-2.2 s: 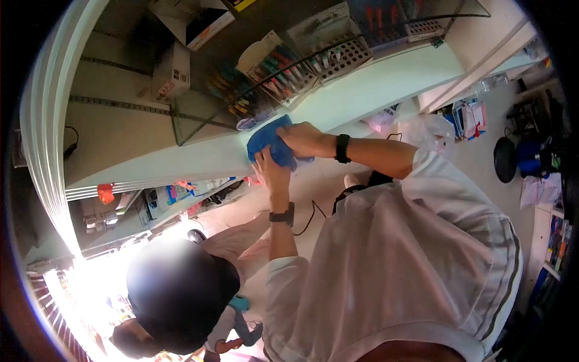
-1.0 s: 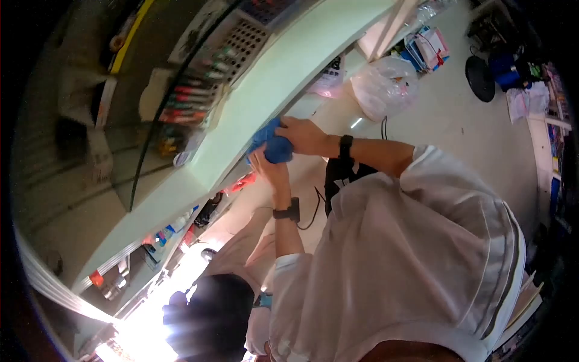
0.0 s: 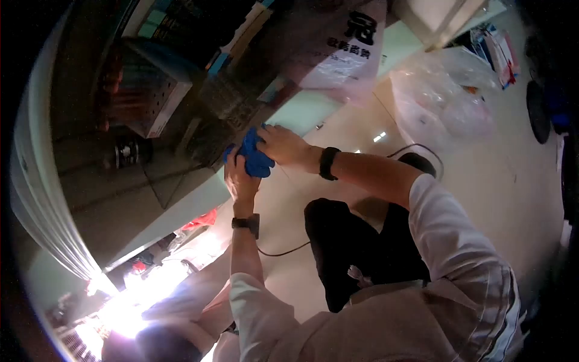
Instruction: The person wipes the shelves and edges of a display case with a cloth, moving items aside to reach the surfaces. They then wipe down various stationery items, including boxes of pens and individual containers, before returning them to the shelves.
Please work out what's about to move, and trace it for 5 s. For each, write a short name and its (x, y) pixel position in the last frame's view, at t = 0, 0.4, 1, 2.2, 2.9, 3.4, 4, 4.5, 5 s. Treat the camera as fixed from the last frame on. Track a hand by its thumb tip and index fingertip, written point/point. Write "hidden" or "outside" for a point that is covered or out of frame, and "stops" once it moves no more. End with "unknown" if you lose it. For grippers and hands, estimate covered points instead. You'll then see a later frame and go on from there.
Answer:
blue cleaning cloth: (252, 154) (279, 138) (282, 131) (278, 147) (245, 187) (300, 130) (299, 135) (247, 183) (263, 155)
left hand: (258, 162)/(248, 155) (280, 146)/(269, 136) (276, 138)/(261, 123) (279, 156)/(269, 142) (252, 190)/(240, 185) (304, 140)/(296, 130) (301, 144)/(290, 137) (260, 188)/(245, 182) (277, 165)/(259, 152)
right hand: (269, 154)/(264, 145) (293, 133)/(287, 128) (294, 125)/(285, 120) (298, 147)/(293, 142) (262, 185)/(258, 182) (315, 127)/(308, 123) (313, 125)/(303, 123) (255, 182)/(255, 178) (276, 158)/(278, 152)

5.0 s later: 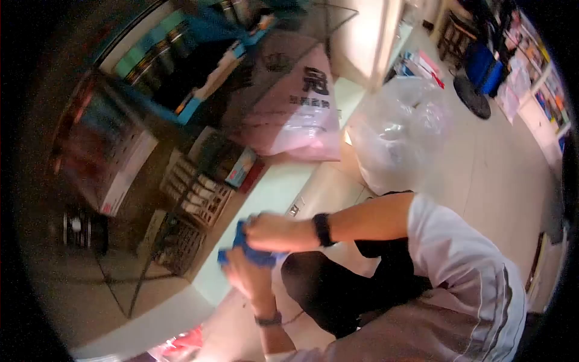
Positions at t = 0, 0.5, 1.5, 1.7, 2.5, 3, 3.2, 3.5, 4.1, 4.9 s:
blue cleaning cloth: (247, 247) (253, 237) (310, 200) (303, 215) (307, 212) (267, 263) (276, 256) (264, 220) (226, 283) (263, 230)
left hand: (265, 256)/(240, 246) (264, 248)/(251, 242) (306, 210)/(307, 196) (298, 222)/(301, 209) (308, 220)/(295, 215) (269, 262)/(263, 262) (284, 261)/(279, 257) (273, 232)/(266, 221) (237, 292)/(218, 286) (275, 235)/(255, 227)
right hand: (263, 245)/(264, 238) (269, 231)/(264, 229) (319, 194)/(315, 187) (305, 207)/(301, 200) (318, 210)/(311, 199) (280, 254)/(269, 255) (295, 252)/(283, 249) (290, 217)/(280, 207) (244, 275)/(239, 272) (278, 228)/(281, 220)

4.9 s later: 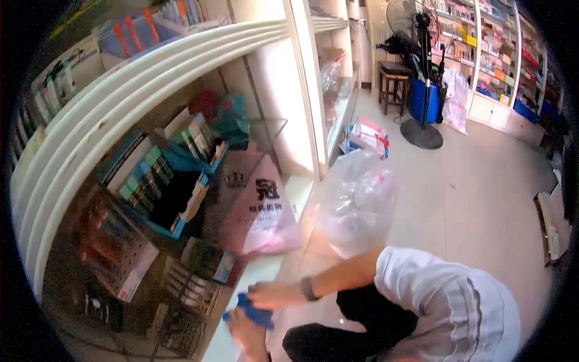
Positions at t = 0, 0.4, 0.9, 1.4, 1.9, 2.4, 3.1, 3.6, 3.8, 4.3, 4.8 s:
blue cleaning cloth: (251, 311) (255, 316) outside (167, 14) (245, 9) outside outside outside outside (325, 8) (331, 13)
left hand: (262, 314)/(244, 310) (273, 314)/(256, 312) outside (177, 11)/(165, 13) (243, 11)/(241, 6) outside outside outside outside (339, 13)/(327, 7) (339, 14)/(329, 8)
right hand: (262, 307)/(263, 301) (258, 310)/(261, 308) outside (205, 17)/(185, 11) (271, 11)/(255, 7) outside outside outside outside (332, 9)/(327, 9) (335, 16)/(331, 17)

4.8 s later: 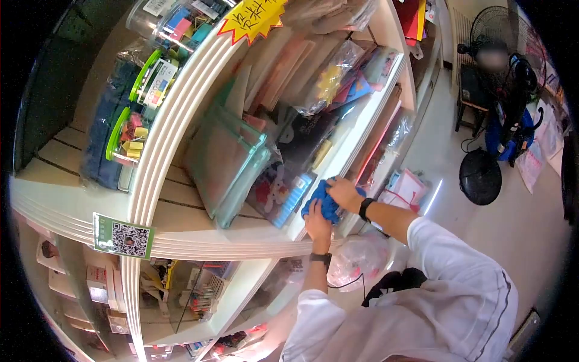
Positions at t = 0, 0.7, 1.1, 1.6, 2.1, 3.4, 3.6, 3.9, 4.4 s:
blue cleaning cloth: (325, 200) (342, 162) (359, 135) (364, 125) (382, 97) (357, 143) (343, 165) (316, 206) (335, 176)
left hand: (326, 218)/(320, 201) (345, 174)/(340, 162) (362, 147)/(356, 135) (372, 132)/(364, 123) (391, 106)/(381, 98) (364, 155)/(358, 141) (351, 175)/(344, 162) (324, 211)/(317, 202) (340, 182)/(334, 173)
right hand: (334, 193)/(331, 192) (353, 159)/(351, 157) (370, 135)/(361, 128) (377, 124)/(365, 118) (395, 93)/(385, 89) (374, 136)/(362, 131) (357, 155)/(346, 152) (327, 193)/(317, 193) (350, 168)/(340, 165)

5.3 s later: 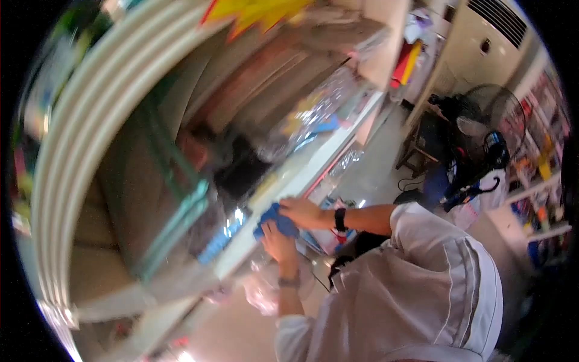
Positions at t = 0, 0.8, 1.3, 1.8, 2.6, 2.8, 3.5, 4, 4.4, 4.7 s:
blue cleaning cloth: (276, 223) (406, 71) (408, 27) (415, 25) (399, 65) (397, 77) (396, 68) (396, 67) (391, 89) (393, 104)
left hand: (287, 230)/(274, 220) (411, 82)/(405, 65) (411, 34)/(408, 16) (419, 32)/(416, 18) (404, 75)/(406, 63) (404, 82)/(399, 68) (400, 67)/(380, 55) (398, 68)/(381, 55) (393, 90)/(379, 84) (395, 105)/(382, 89)
right hand: (293, 221)/(284, 213) (413, 80)/(411, 65) (408, 33)/(411, 25) (416, 31)/(416, 21) (402, 69)/(402, 62) (399, 83)/(397, 74) (397, 73)/(394, 59) (394, 67)/(394, 59) (393, 88)/(393, 81) (395, 110)/(393, 100)

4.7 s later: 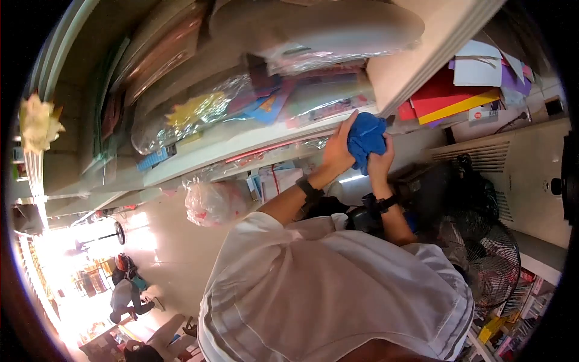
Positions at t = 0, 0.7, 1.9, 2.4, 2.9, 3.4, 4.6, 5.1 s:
blue cleaning cloth: (366, 138) (174, 174) (208, 158) (177, 172) (157, 176) (161, 180) (104, 202) (115, 193)
left hand: (360, 144)/(356, 113) (176, 183)/(171, 169) (212, 162)/(210, 156) (176, 178)/(177, 172) (158, 183)/(158, 178) (162, 188)/(162, 179) (107, 207)/(103, 202) (117, 197)/(113, 191)
right hand: (370, 145)/(379, 132) (187, 174)/(183, 170) (221, 166)/(215, 156) (184, 176)/(180, 168) (164, 177)/(167, 175) (167, 184)/(166, 179) (107, 204)/(103, 200) (118, 198)/(114, 192)

